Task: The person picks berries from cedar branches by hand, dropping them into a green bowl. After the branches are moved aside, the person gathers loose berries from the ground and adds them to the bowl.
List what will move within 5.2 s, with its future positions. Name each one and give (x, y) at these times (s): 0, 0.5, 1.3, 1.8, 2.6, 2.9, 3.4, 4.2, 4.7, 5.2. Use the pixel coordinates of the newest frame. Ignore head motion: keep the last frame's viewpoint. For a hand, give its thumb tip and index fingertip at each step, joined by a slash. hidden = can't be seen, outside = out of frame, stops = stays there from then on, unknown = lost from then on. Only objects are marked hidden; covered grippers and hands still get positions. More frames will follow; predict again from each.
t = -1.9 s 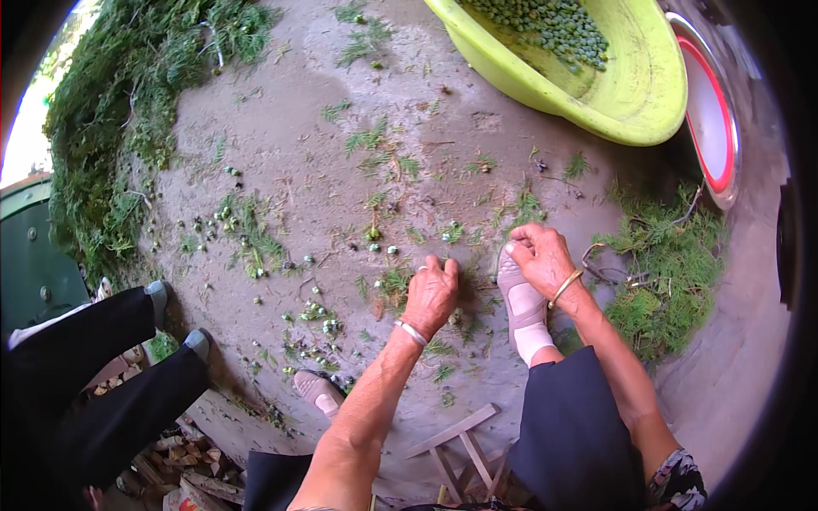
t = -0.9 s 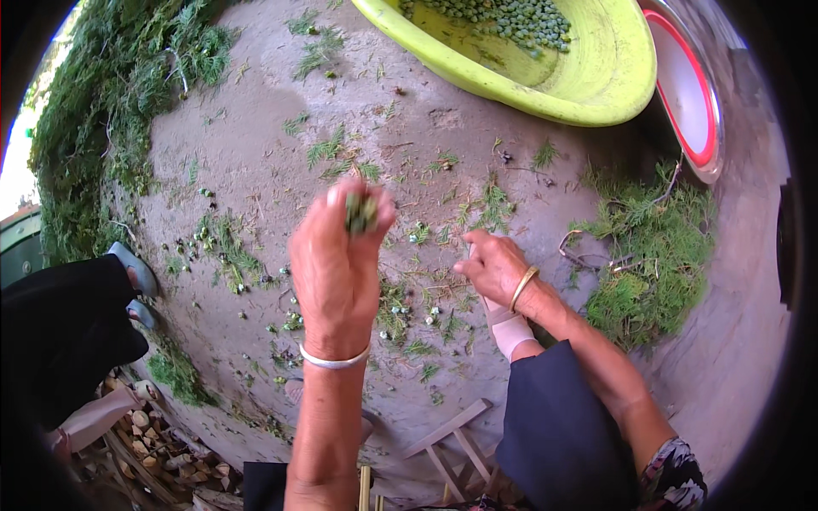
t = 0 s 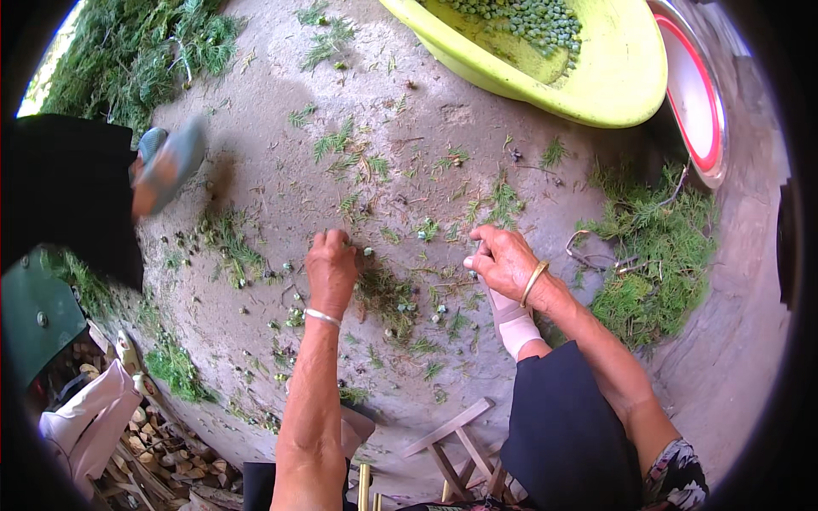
small cedar sprig with berries: (428, 230) (428, 230) (428, 230) (438, 232) (431, 272) (421, 259) (427, 284) hidden hidden hidden
left hand: (350, 248)/(343, 238) (392, 297)/(391, 287) (374, 255)/(368, 252) (424, 241)/(422, 236) (425, 276)/(426, 270) (411, 262)/(413, 266) (416, 288)/(416, 286) (328, 300)/(334, 299) (346, 295)/(350, 292) (423, 271)/(421, 267)
right hand: (470, 262)/(475, 238) (437, 282)/(431, 269) (463, 255)/(465, 253) (454, 254)/(457, 240) (435, 274)/(436, 273) (425, 270)/(426, 268) (433, 286)/(435, 283) (503, 218)/(499, 205) (501, 223)/(503, 210) (500, 226)/(502, 215)

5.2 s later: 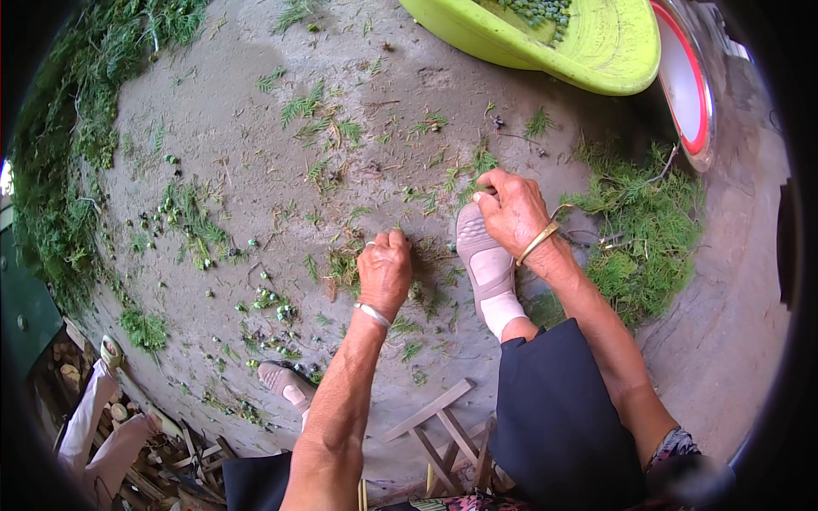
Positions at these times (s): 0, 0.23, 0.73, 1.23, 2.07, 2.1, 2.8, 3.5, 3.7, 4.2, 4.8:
left hand: (399, 245)/(396, 241) (380, 258)/(386, 254) (433, 257)/(432, 257) outside outside outside outside outside outside outside outside
right hand: (482, 195)/(484, 183) (488, 196)/(489, 185) (477, 209)/(481, 200) outside/(322, 444) outside outside outside outside outside outside outside

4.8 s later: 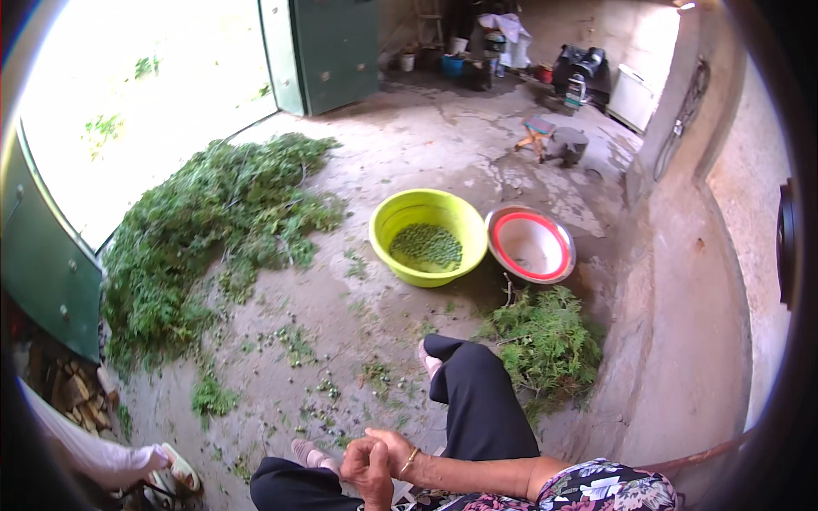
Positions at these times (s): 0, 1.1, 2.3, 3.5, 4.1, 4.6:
wooden folding stool: (419, 483) (419, 483) (420, 483) outside stops
left hand: (375, 444)/(379, 445) (345, 463)/(335, 454) (456, 506)/(457, 501) unknown
right hand: (364, 430)/(361, 443) (432, 252)/(434, 255) (376, 338)/(378, 344) (348, 439)/(349, 439) outside outside

